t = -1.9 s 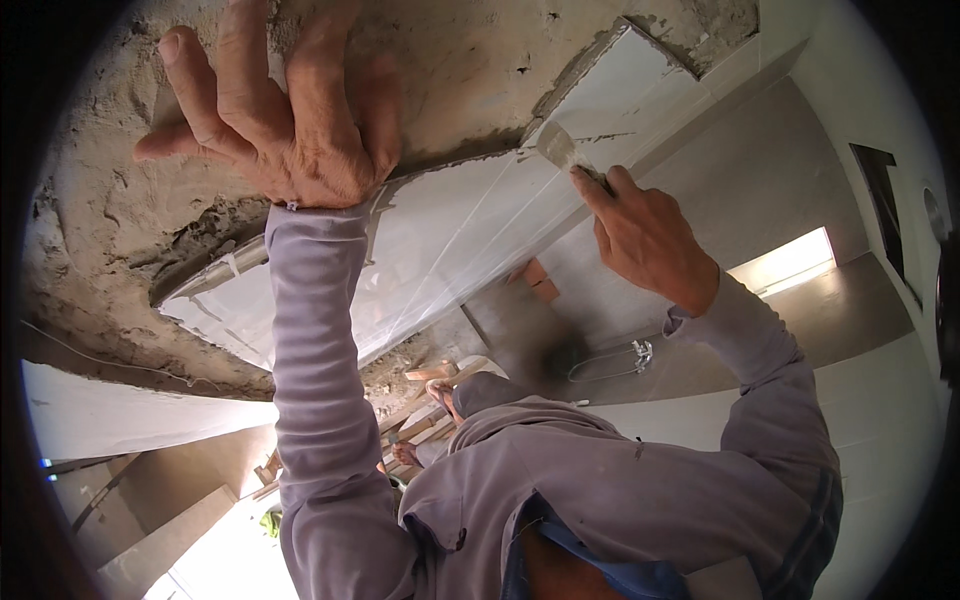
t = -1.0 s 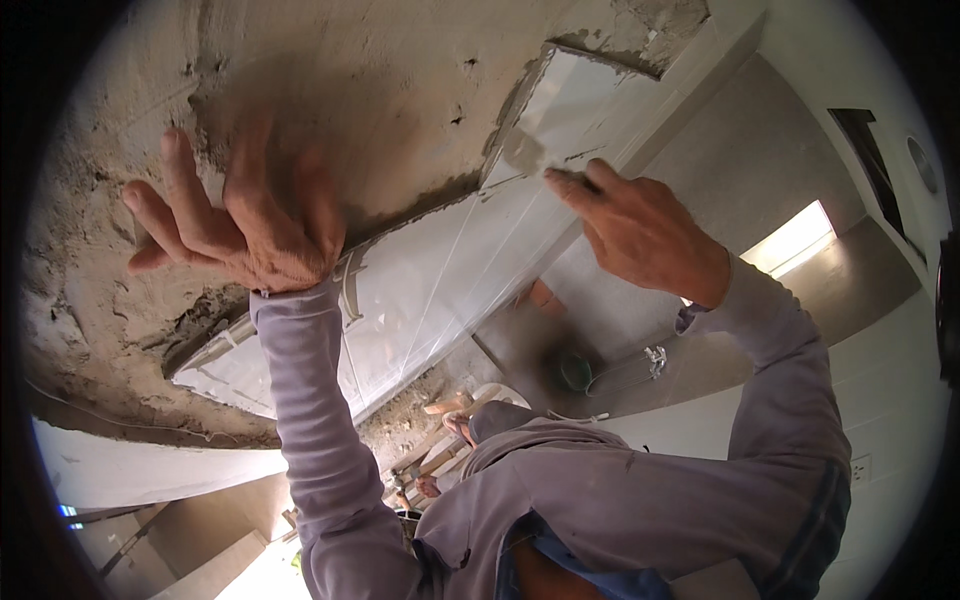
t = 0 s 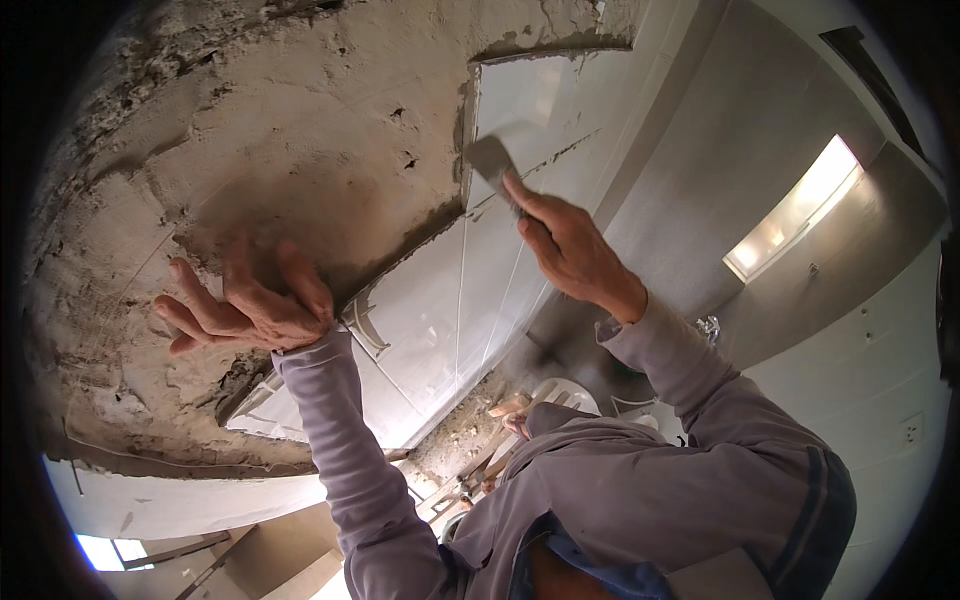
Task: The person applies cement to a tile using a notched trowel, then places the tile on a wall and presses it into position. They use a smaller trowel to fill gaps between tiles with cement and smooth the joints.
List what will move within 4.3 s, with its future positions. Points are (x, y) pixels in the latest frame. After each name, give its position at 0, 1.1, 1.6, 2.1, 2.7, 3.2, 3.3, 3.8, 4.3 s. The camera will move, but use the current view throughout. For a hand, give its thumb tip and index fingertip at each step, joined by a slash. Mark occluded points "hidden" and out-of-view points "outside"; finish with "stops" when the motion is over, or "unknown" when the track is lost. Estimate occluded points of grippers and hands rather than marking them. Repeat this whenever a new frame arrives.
putty knife with green handle: (504, 178) (508, 243) (481, 207) (468, 195) (481, 200) (473, 160) (483, 141) (478, 85) (632, 13)
left hand: (285, 240)/(239, 232) (275, 256)/(252, 234) (246, 255)/(238, 243) (247, 250)/(234, 239) (248, 254)/(230, 242) (257, 250)/(229, 242) (265, 250)/(232, 245) (285, 259)/(228, 230) (282, 254)/(240, 243)
right hand: (524, 224)/(510, 175) (564, 250)/(520, 232) (519, 179)/(504, 188) (496, 175)/(498, 172) (515, 170)/(496, 178) (509, 126)/(502, 124) (527, 107)/(515, 106) (513, 49)/(505, 44) (677, 41)/(640, 23)

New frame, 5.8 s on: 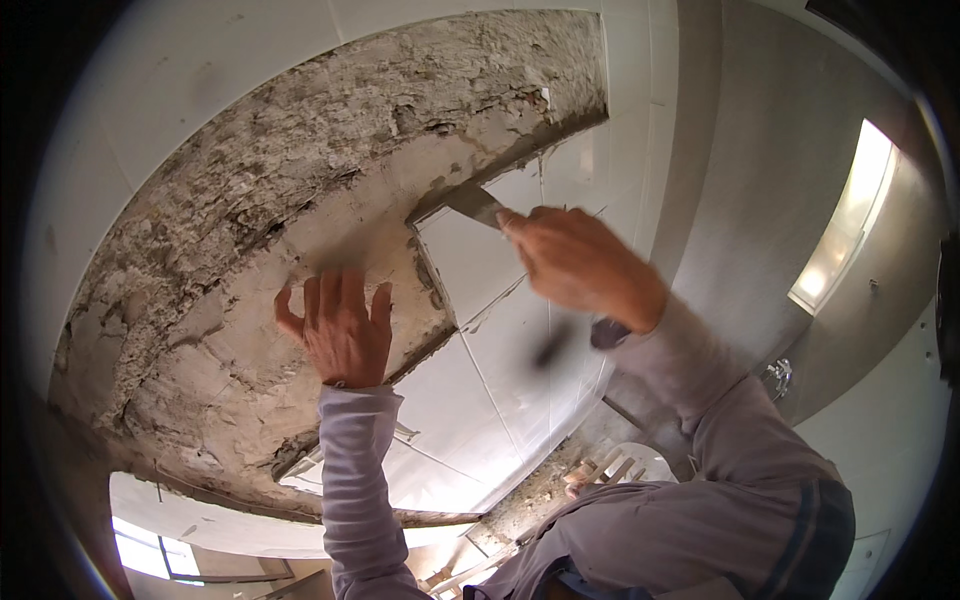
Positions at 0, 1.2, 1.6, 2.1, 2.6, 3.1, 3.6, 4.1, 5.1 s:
putty knife with green handle: (497, 216) (623, 121) (614, 125) (585, 143) (558, 158) (496, 194) (462, 227) (510, 366) (622, 153)
left hand: (384, 285)/(359, 282) (372, 286)/(349, 283) (372, 292)/(344, 286) (379, 287)/(351, 276) (384, 289)/(356, 275) (380, 289)/(359, 271) (373, 285)/(360, 267) (290, 293)/(257, 273) (495, 523)/(484, 523)
right hand: (533, 247)/(515, 220) (637, 132)/(637, 131) (627, 139)/(626, 138) (602, 151)/(609, 159) (579, 173)/(574, 168) (519, 204)/(514, 199) (483, 221)/(484, 222) (531, 377)/(504, 357) (627, 166)/(625, 130)

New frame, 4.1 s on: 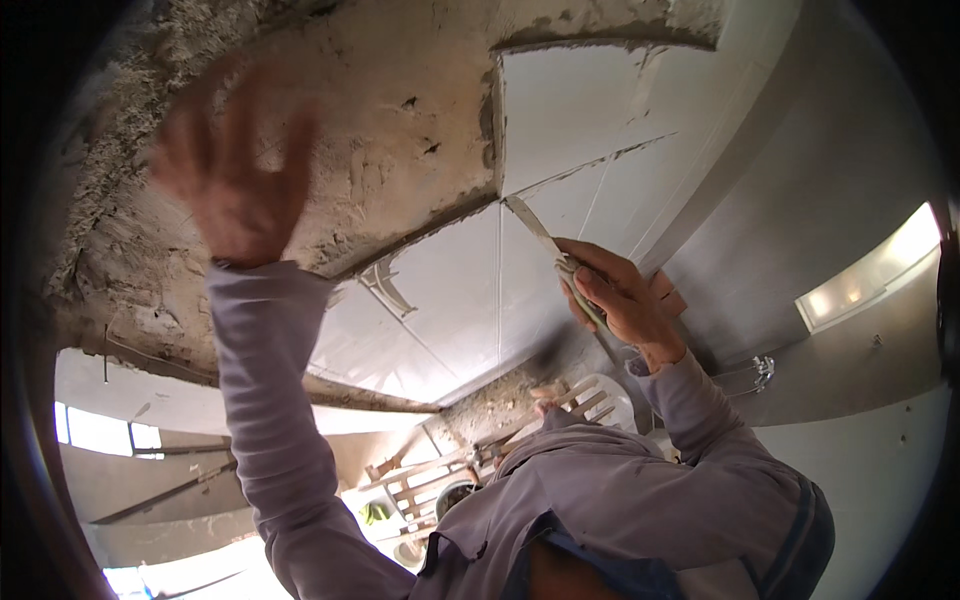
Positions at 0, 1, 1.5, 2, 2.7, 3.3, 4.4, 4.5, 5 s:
putty knife with green handle: (557, 255) (732, 84) (672, 11) (733, 34) outside (777, 158) (573, 290) (587, 296) (587, 334)
left hand: (311, 100)/(274, 69) (465, 425)/(453, 422) (473, 418)/(462, 417) (478, 415)/(468, 416) (479, 425)/(471, 427) (480, 480)/(477, 480) (508, 436)/(487, 415) (541, 377)/(487, 331) (562, 224)/(490, 209)
right hand: (579, 274)/(549, 244) (733, 98)/(742, 65) (715, 26)/(682, 8) (753, 57)/(740, 29) outside (775, 151)/(748, 128) (565, 322)/(572, 309) (579, 320)/(587, 314) (581, 343)/(589, 341)

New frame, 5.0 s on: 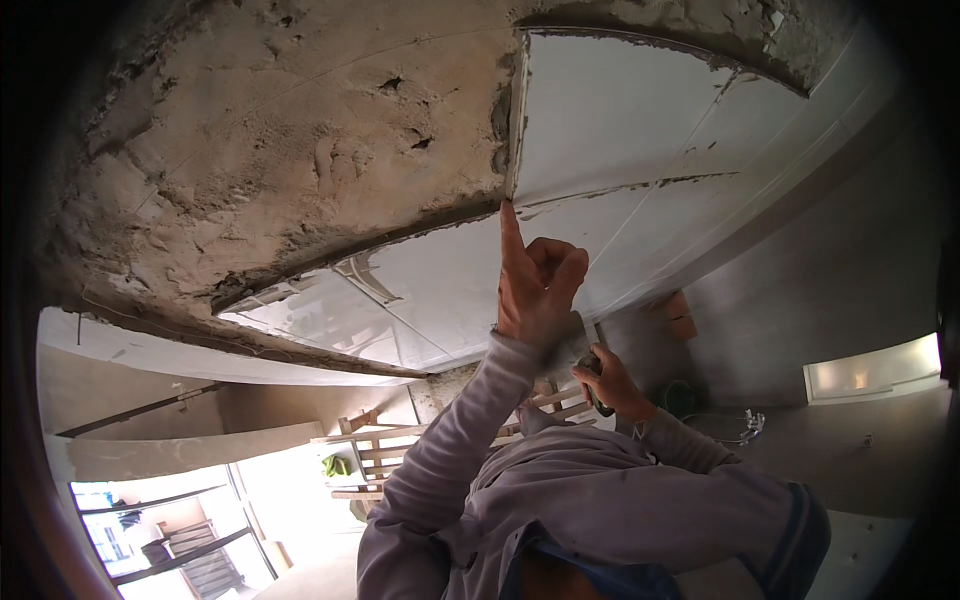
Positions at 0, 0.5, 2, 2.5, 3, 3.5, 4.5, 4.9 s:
putty knife with green handle: (582, 360) (564, 352) (558, 352) (556, 361) (561, 376) (552, 377) (528, 376) (520, 381)
left hand: (578, 254)/(503, 211) (576, 237)/(512, 206) (606, 139)/(499, 94) (473, 228)/(428, 138) (528, 317)/(516, 277) (495, 283)/(500, 256) (336, 308)/(343, 284) (302, 315)/(309, 290)
right hand: (573, 369)/(582, 367) (561, 363)/(567, 358) (547, 366)/(554, 361) (550, 381)/(556, 374) (558, 390)/(563, 371) (551, 391)/(556, 370) (527, 391)/(533, 372) (518, 395)/(525, 375)

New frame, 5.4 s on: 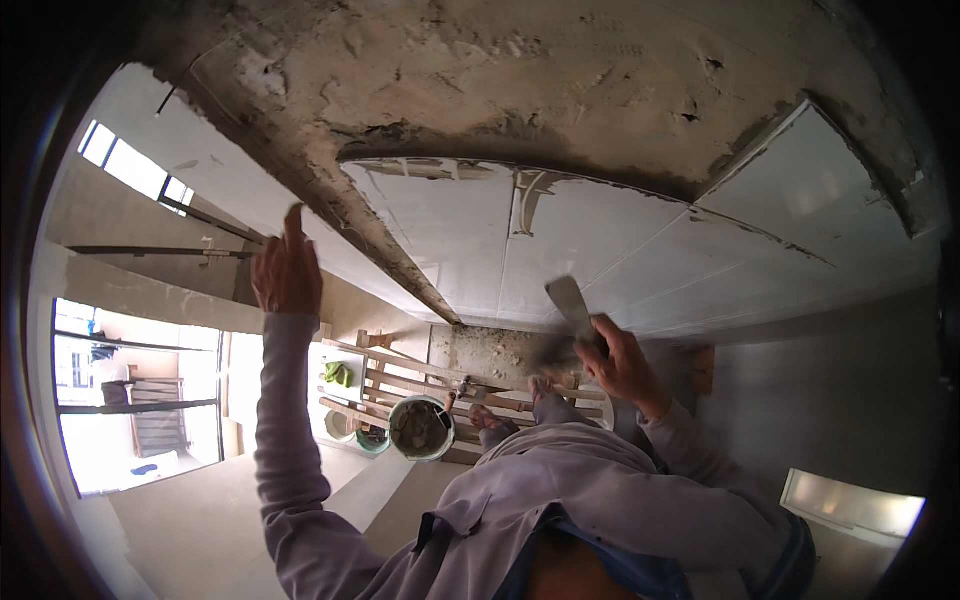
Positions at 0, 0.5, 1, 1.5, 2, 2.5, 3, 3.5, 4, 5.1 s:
putty knife with green handle: (582, 327) (392, 199) (612, 252) (567, 227) (660, 349) (625, 361) (568, 222) (452, 255) outside hidden
left hand: (313, 242)/(304, 211) (456, 418)/(445, 419) (444, 455)/(436, 459) (441, 417)/(438, 422) (482, 268)/(462, 224) (400, 197)/(406, 157) (398, 362)/(386, 342) (455, 380)/(447, 373) (456, 423)/(455, 430) (452, 424)/(446, 430)
right hand: (576, 353)/(579, 333) (394, 227)/(392, 177) (611, 276)/(609, 232) (572, 259)/(567, 211) (660, 358)/(653, 342) (626, 376)/(618, 357) (597, 256)/(577, 213) (471, 290)/(450, 239) outside unknown

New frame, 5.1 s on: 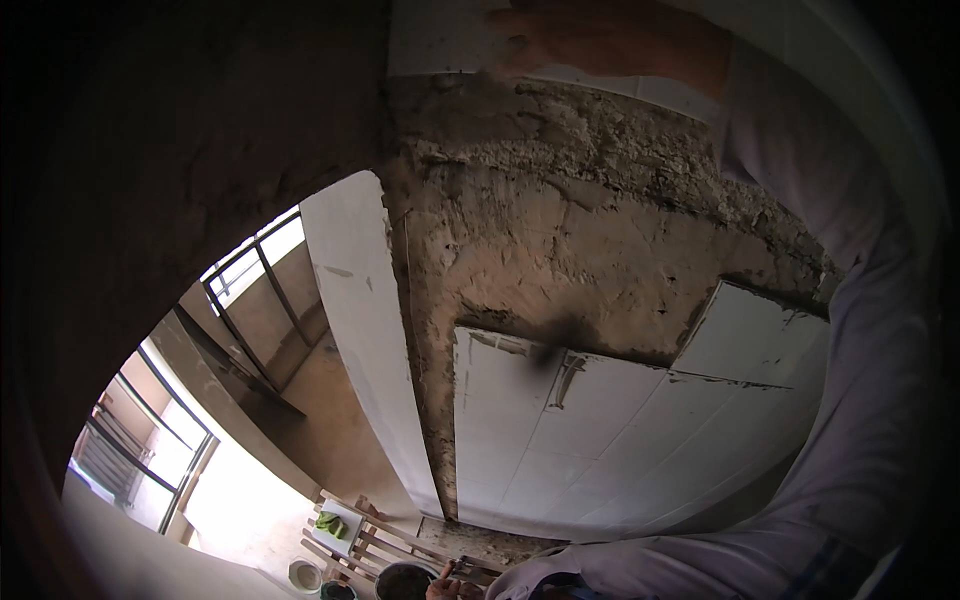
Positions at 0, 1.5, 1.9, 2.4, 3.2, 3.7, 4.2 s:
putty knife with green handle: hidden (766, 390) (710, 387) (611, 354) (612, 352) (595, 350) (577, 343)
small white tile shard: hidden hidden (526, 309) (486, 580) (452, 576) stops
left hand: (462, 571)/(453, 579) (533, 96)/(526, 84) (545, 301)/(532, 294) (482, 585)/(475, 586) (452, 586)/(450, 587) (455, 592)/(450, 594) (461, 591)/(457, 595)
right hand: (542, 54)/(550, 49) (767, 412)/(768, 384) (722, 415)/(716, 382) (636, 367)/(619, 356) (636, 364)/(618, 352) (623, 359)/(607, 349) (602, 354)/(586, 344)

